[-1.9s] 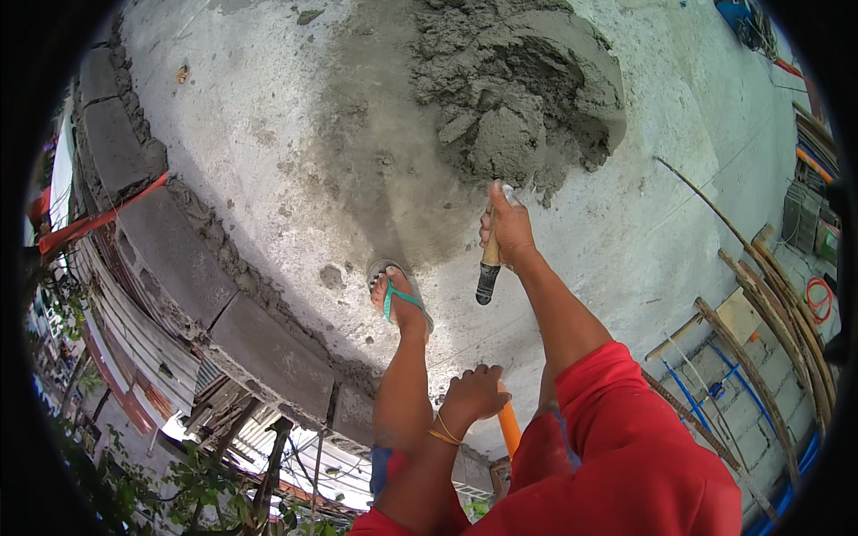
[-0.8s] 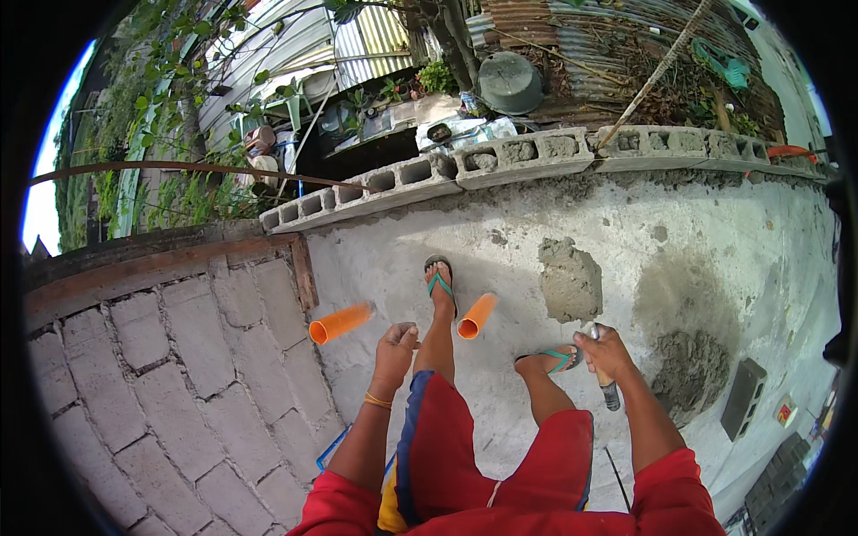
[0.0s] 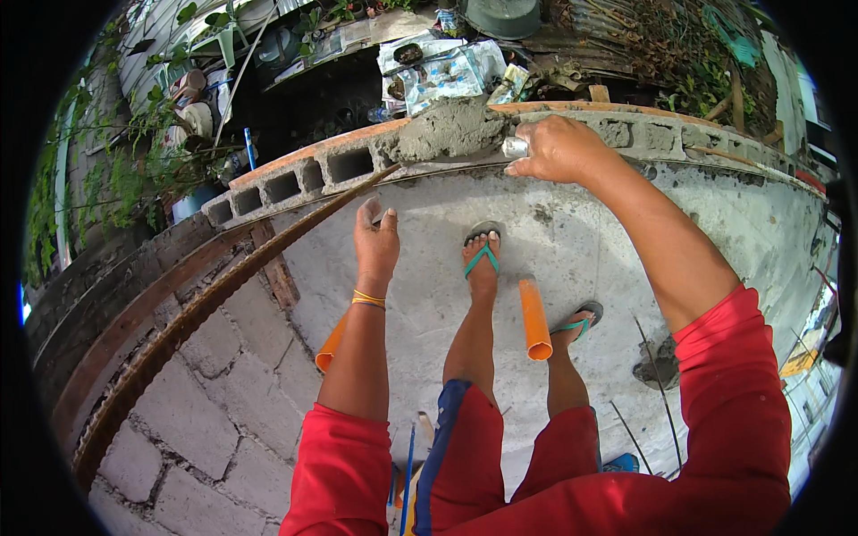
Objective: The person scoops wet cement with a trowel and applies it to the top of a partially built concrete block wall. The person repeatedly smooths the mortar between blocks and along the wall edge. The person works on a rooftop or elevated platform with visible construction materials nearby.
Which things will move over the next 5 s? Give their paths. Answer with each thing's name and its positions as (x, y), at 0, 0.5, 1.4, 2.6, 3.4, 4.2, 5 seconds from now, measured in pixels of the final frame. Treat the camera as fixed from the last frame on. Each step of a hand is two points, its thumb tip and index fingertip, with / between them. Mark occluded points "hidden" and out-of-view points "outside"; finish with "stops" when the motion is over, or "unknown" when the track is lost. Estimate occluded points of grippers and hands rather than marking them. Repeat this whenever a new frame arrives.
steel trowel with wooden handle: (512, 146) (545, 164) (478, 216) (659, 339) (679, 359) (661, 335) (681, 356)
left hand: (391, 210)/(377, 200) (411, 211)/(399, 203) (438, 217)/(429, 205) (302, 216)/(277, 203) (611, 348)/(599, 343) (613, 345)/(601, 338) (567, 375)/(562, 363)
right hand: (518, 173)/(526, 140) (552, 189)/(557, 157) (490, 238)/(494, 211) (655, 339)/(646, 345) (679, 356)/(675, 357) (652, 331)/(655, 330) (674, 363)/(682, 351)

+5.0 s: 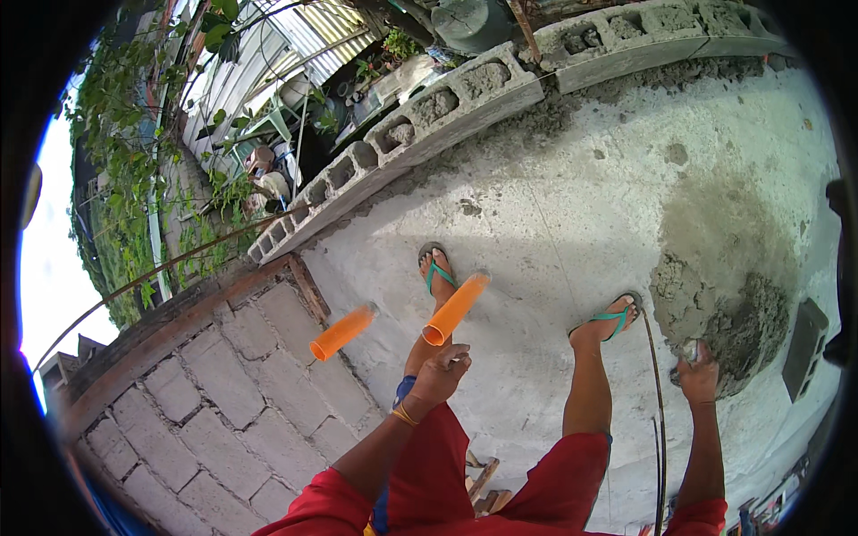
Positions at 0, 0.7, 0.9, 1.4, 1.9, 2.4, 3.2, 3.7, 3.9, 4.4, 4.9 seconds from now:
steel trowel with wooden handle: (693, 348) (386, 160) (368, 149) (378, 181) (373, 210) (381, 215) (396, 179) (387, 189) (365, 189) (327, 196) (476, 264)
left hand: (469, 363)/(468, 351) (462, 350)/(468, 337) (457, 345)/(464, 334) (464, 343)/(468, 333) (465, 342)/(468, 332) (470, 341)/(473, 332) (468, 341)/(472, 336) (257, 271)/(251, 261) (208, 253)/(199, 244) (202, 245)/(199, 241) (198, 252)/(203, 247)
right hand: (681, 359)/(695, 342) (395, 167)/(387, 148) (381, 150)/(367, 137) (368, 184)/(383, 182) (365, 190)/(372, 212) (372, 206)/(388, 220) (389, 199)/(403, 176) (368, 198)/(401, 183) (352, 198)/(374, 175) (331, 202)/(331, 195) (460, 274)/(488, 263)

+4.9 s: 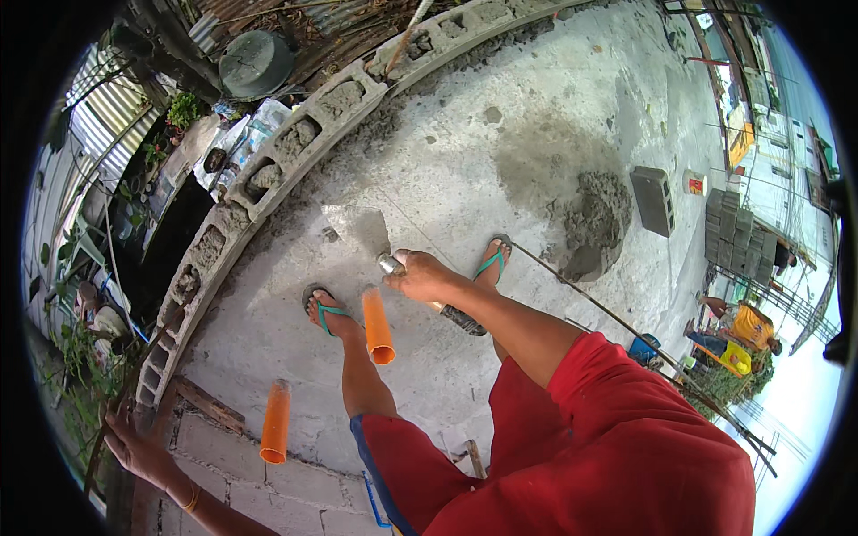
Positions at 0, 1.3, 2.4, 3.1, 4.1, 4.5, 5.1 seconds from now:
steel trowel with wooden handle: (394, 265) (549, 249) (584, 221) (351, 322) (202, 323) (220, 333) (196, 363)
left hand: (111, 415)/(111, 407) (428, 309)/(412, 310) (419, 354)/(414, 352) (379, 425)/(362, 419) (353, 432)/(339, 427) (358, 428)/(346, 422) (347, 428)/(337, 423)
right hand: (389, 279)/(400, 260) (545, 257)/(552, 254) (582, 234)/(584, 234) (374, 339)/(371, 329) (217, 337)/(200, 314) (227, 348)/(220, 322) (184, 354)/(197, 367)

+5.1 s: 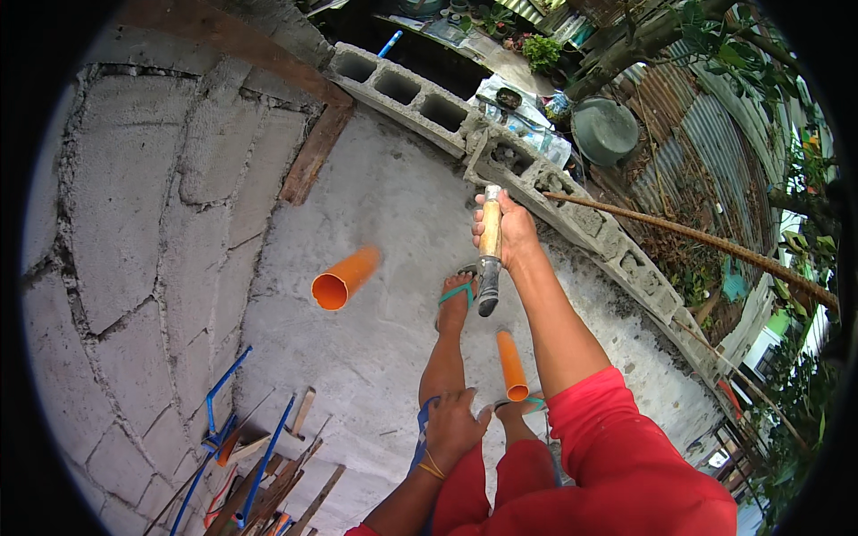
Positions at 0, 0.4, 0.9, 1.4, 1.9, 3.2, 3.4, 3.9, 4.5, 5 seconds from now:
steel trowel with wooden handle: (492, 204) (490, 194) (490, 206) (545, 312) (596, 444) (553, 459) (556, 452) (554, 435) (570, 428) (580, 437)
left hand: (489, 409)/(473, 392) (488, 403)/(473, 385) (490, 399)/(475, 381) (499, 402)/(486, 385) (504, 435)/(500, 437) (580, 464)/(580, 456) (580, 465)/(580, 457) (579, 462)/(580, 452) (584, 459)/(583, 447) (580, 459)/(577, 445)
right hand: (507, 190)/(481, 200) (504, 180)/(480, 193) (501, 191)/(479, 206) (547, 303)/(535, 314) (601, 438)/(592, 441) (555, 457)/(548, 458) (555, 454)/(550, 454) (559, 431)/(553, 433) (575, 425)/(565, 429) (584, 439)/(581, 430)

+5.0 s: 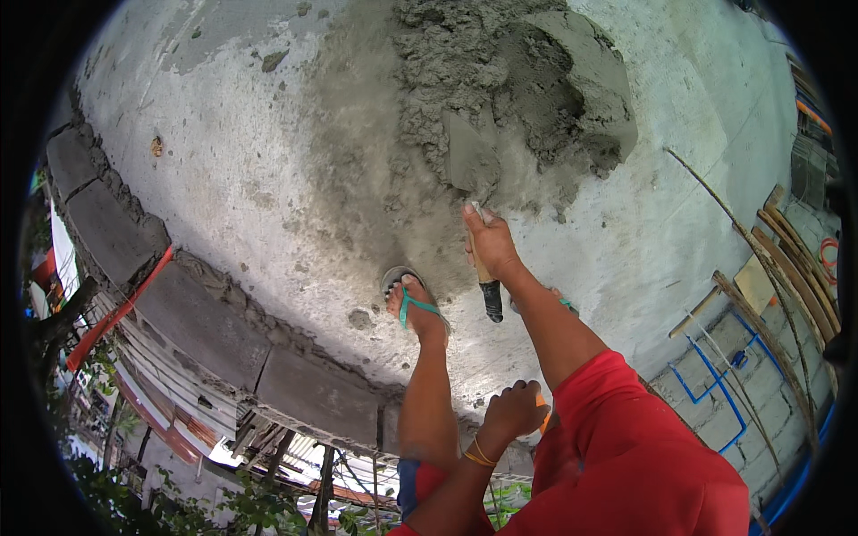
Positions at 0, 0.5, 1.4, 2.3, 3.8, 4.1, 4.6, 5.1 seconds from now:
steel trowel with wooden handle: (475, 212) (466, 189) (607, 324) (532, 481) (511, 491) (511, 490) (525, 482) (530, 486)
left hand: (548, 409)/(534, 388) (538, 415)/(526, 390) (539, 501)/(531, 496) (587, 477)/(587, 469) (628, 448)/(630, 440) (627, 450)/(628, 442) (631, 450)/(632, 443) (619, 454)/(620, 447)
right hand: (470, 211)/(468, 230) (446, 200)/(450, 204) (622, 338)/(637, 338) (542, 482)/(536, 477) (516, 492)/(506, 490) (516, 491)/(506, 490) (525, 484)/(529, 479) (523, 490)/(531, 484)

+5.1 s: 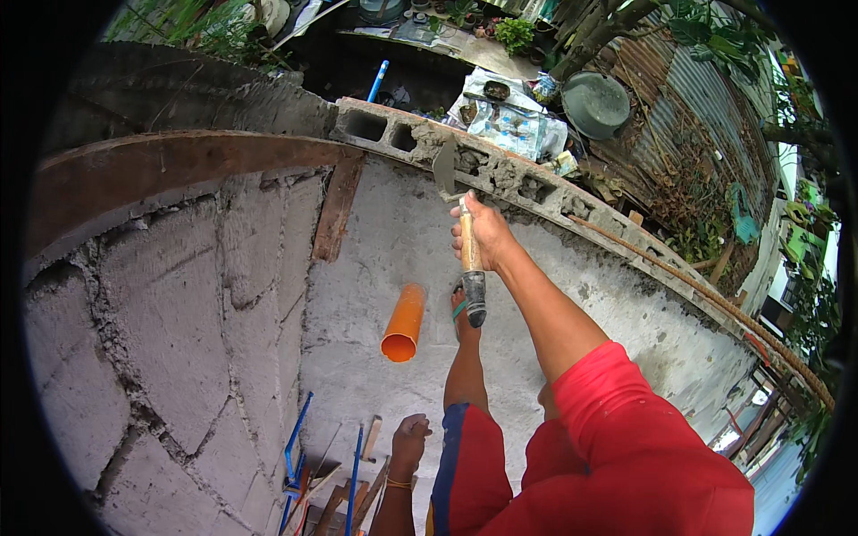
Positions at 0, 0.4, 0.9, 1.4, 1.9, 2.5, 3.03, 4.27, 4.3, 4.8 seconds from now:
steel trowel with wooden handle: (464, 214) (440, 212) (558, 295) (602, 460) (649, 475) (621, 446) (631, 416) (651, 462) (652, 465) (644, 475)
left hand: (423, 422)/(423, 417) (409, 424)/(409, 420) (420, 417)/(418, 412) (527, 464)/(524, 455) (620, 489)/(620, 480) (628, 446)/(625, 436) (618, 445)/(614, 436) (645, 447)/(644, 439) (649, 447)/(648, 439) (552, 465)/(541, 458)
right hand: (473, 192)/(459, 214) (439, 194)/(438, 219) (567, 280)/(551, 299) (600, 460)/(595, 457) (655, 470)/(652, 468) (620, 444)/(617, 445) (634, 419)/(626, 413) (652, 459)/(648, 461) (651, 463)/(647, 467) (633, 485)/(636, 482)

